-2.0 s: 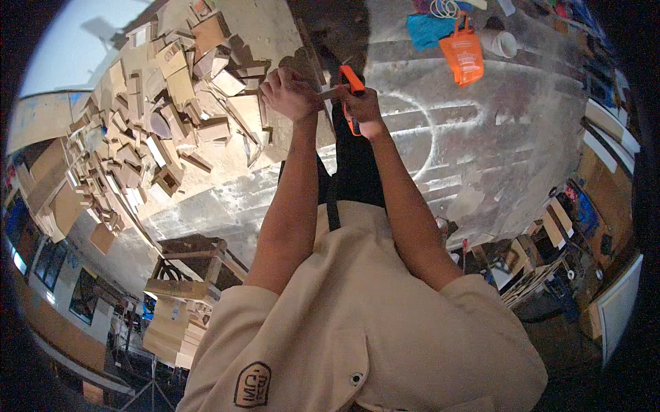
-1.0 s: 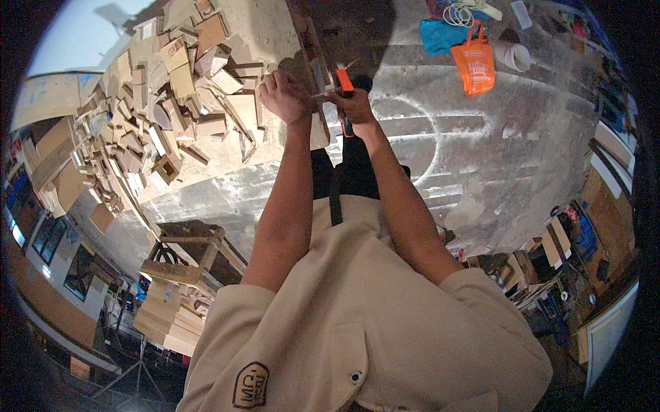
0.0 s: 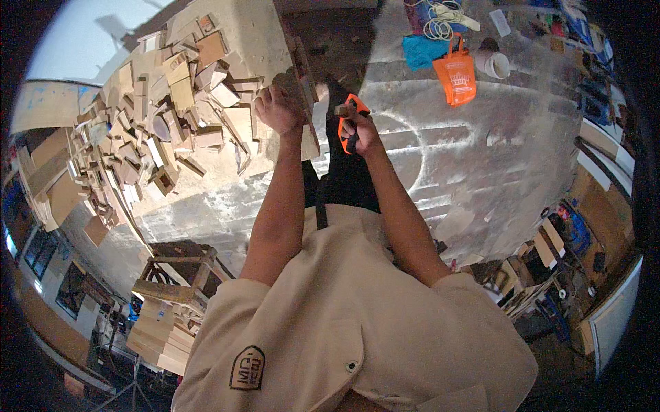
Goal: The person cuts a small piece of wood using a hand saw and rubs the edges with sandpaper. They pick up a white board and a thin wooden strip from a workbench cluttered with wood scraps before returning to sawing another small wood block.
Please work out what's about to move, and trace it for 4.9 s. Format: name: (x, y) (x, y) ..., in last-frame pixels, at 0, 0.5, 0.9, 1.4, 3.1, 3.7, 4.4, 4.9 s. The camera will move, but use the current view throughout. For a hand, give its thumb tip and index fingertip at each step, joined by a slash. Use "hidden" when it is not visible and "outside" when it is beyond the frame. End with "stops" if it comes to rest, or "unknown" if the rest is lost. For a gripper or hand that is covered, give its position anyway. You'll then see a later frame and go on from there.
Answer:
hand saw with orange handle: (351, 105) (368, 118) (381, 131) (393, 147) (350, 169) (343, 157) (334, 152) (332, 147)
small pale wood block: (345, 111) (371, 139) (389, 153) (381, 145) (173, 242) (304, 118) stops
left hand: (286, 91)/(280, 87) (273, 82)/(271, 70) (303, 114)/(307, 102) (349, 144)/(342, 115) (175, 247)/(170, 230) (297, 127)/(305, 117) stops
right hand: (349, 107)/(342, 109) (385, 136)/(367, 140) (406, 153)/(385, 154) (401, 158)/(386, 151) (331, 203)/(344, 199) (339, 185)/(340, 190) (332, 188)/(335, 195) (328, 181)/(332, 187)

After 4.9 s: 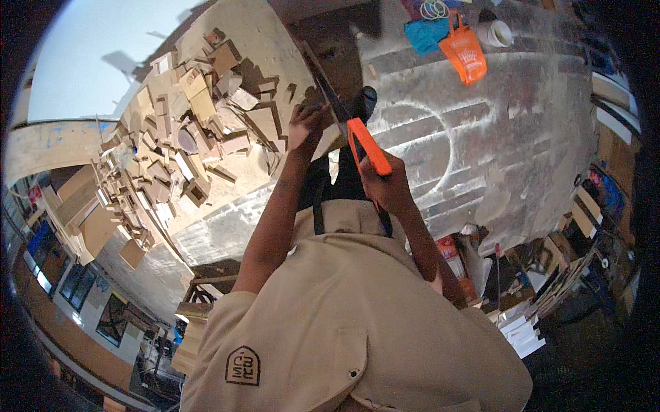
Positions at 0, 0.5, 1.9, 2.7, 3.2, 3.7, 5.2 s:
hand saw with orange handle: (355, 127) (344, 107) (367, 149) (387, 152) (387, 139) (370, 134) (347, 122)
small pale wood block: (325, 108) (325, 106) (326, 116) (355, 110) (331, 106) (317, 106) (323, 101)
left hand: (323, 120)/(327, 105) (323, 118)/(327, 106) (338, 110)/(338, 104) (358, 112)/(359, 110) (334, 110)/(338, 102) (317, 114)/(319, 100) (325, 111)/(328, 96)
right hand: (357, 159)/(362, 167) (344, 135)/(346, 144) (361, 207)/(376, 204) (372, 216)/(389, 206) (384, 178)/(388, 181) (365, 165)/(368, 165) (344, 152)/(350, 160)

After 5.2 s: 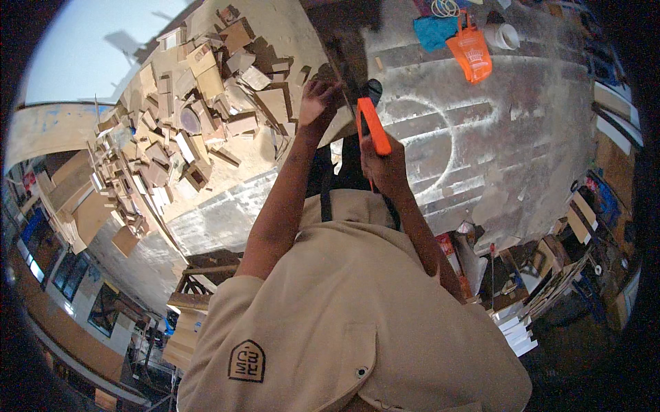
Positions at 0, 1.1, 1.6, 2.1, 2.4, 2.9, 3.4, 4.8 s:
hand saw with orange handle: (364, 107) (361, 110) (376, 119) (373, 123) (372, 125) (374, 128) (378, 134) (359, 105)
small pale wood block: (335, 87) (337, 85) (326, 89) (325, 96) (331, 94) stops
left hand: (337, 97)/(341, 82) (335, 92)/(341, 84) (331, 90)/(325, 89) (330, 101)/(334, 95) stops
right hand: (360, 137)/(364, 146) (356, 144)/(362, 152) (373, 150)/(373, 155) unknown

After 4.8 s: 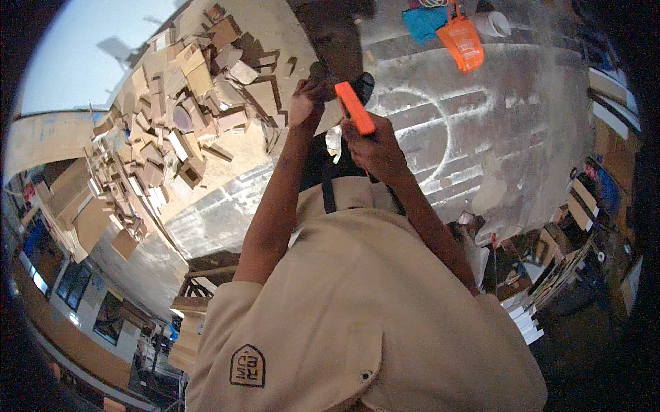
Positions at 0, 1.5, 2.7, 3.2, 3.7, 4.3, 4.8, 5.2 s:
hand saw with orange handle: (344, 93) (350, 101) (378, 105) (370, 104) (391, 95) (384, 68) (390, 71) (369, 78)
small pale wood block: (326, 88) (328, 93) (343, 84) (339, 89) (337, 92) (365, 119) (358, 116) (321, 124)
left hand: (320, 101)/(326, 88) (325, 98)/(328, 91) (344, 87)/(344, 83) (342, 92)/(342, 98) (336, 99)/(342, 100) (357, 130)/(359, 119) (355, 126)/(352, 121) (328, 130)/(324, 118)
right hand: (345, 131)/(350, 142) (346, 126)/(350, 133) (375, 153)/(382, 162) (371, 149)/(378, 158) (378, 140)/(383, 143) (363, 128)/(372, 113) (368, 129)/(379, 121) (359, 119)/(365, 116)

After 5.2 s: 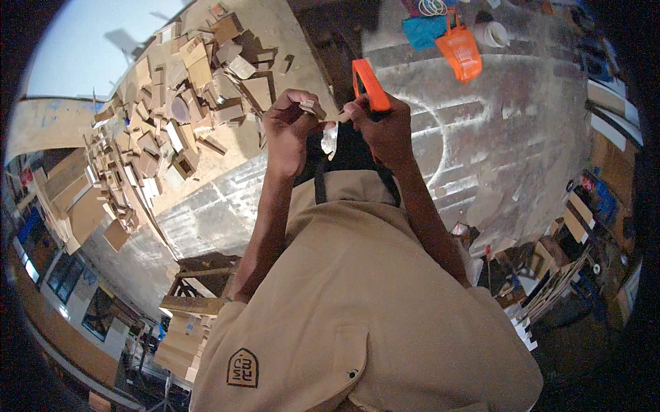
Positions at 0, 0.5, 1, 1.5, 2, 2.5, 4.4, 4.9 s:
hand saw with orange handle: (361, 69) (369, 61) (356, 59) (366, 59) (377, 63) (381, 78) (318, 94) (314, 93)
small pale wood block: (311, 109) (325, 121) (344, 111) (356, 123) (358, 127) (325, 129) (149, 224) (156, 220)
left hand: (318, 116)/(314, 103) (324, 138)/(331, 115) (342, 120)/(338, 110) (349, 133)/(356, 118) (350, 133)/(355, 117) (314, 133)/(326, 113) (143, 223)/(147, 213) (160, 226)/(155, 215)
right hand: (350, 108)/(356, 106) (346, 114)/(352, 95) (340, 125)/(351, 106) (363, 122)/(368, 118) (371, 115)/(381, 119) (366, 133)/(382, 131) (331, 132)/(323, 114) (323, 129)/(322, 115)

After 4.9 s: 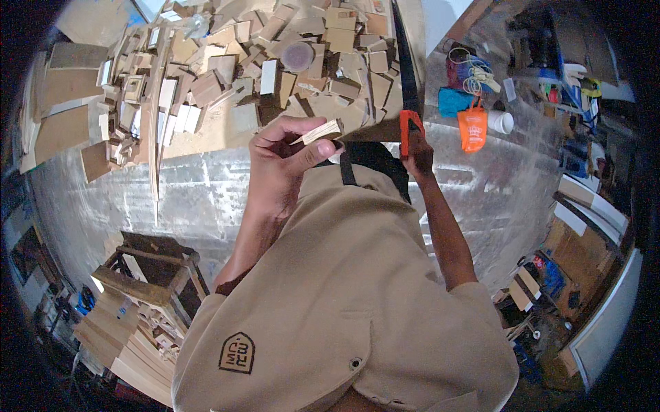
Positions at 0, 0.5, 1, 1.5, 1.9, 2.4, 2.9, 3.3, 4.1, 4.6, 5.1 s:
hand saw with orange handle: (409, 114) (447, 131) (460, 138) (454, 133) (460, 132) (455, 127) (462, 121) (451, 108) (470, 104) (460, 114) (409, 115)
small pale wood block: (321, 132) (416, 116) (411, 102) (417, 99) (414, 101) (413, 101) (413, 100) (416, 101) (458, 127) (439, 143) (273, 147)
left hand: (329, 142)/(321, 126) (421, 124)/(416, 114) (413, 105)/(417, 99) (413, 104)/(420, 99) (410, 105)/(415, 99) (407, 105)/(415, 100) (407, 107)/(417, 99) (412, 106)/(420, 98) (461, 129)/(456, 128) (443, 141)/(437, 139) (273, 153)/(276, 154)
right hand: (401, 145)/(409, 134) (438, 156)/(443, 154) (457, 160)/(456, 165) (452, 158)/(452, 161) (457, 154)/(457, 159) (453, 150)/(452, 155) (462, 142)/(459, 149) (449, 118)/(443, 122) (467, 127)/(466, 124) (453, 142)/(456, 145) (395, 144)/(398, 135)

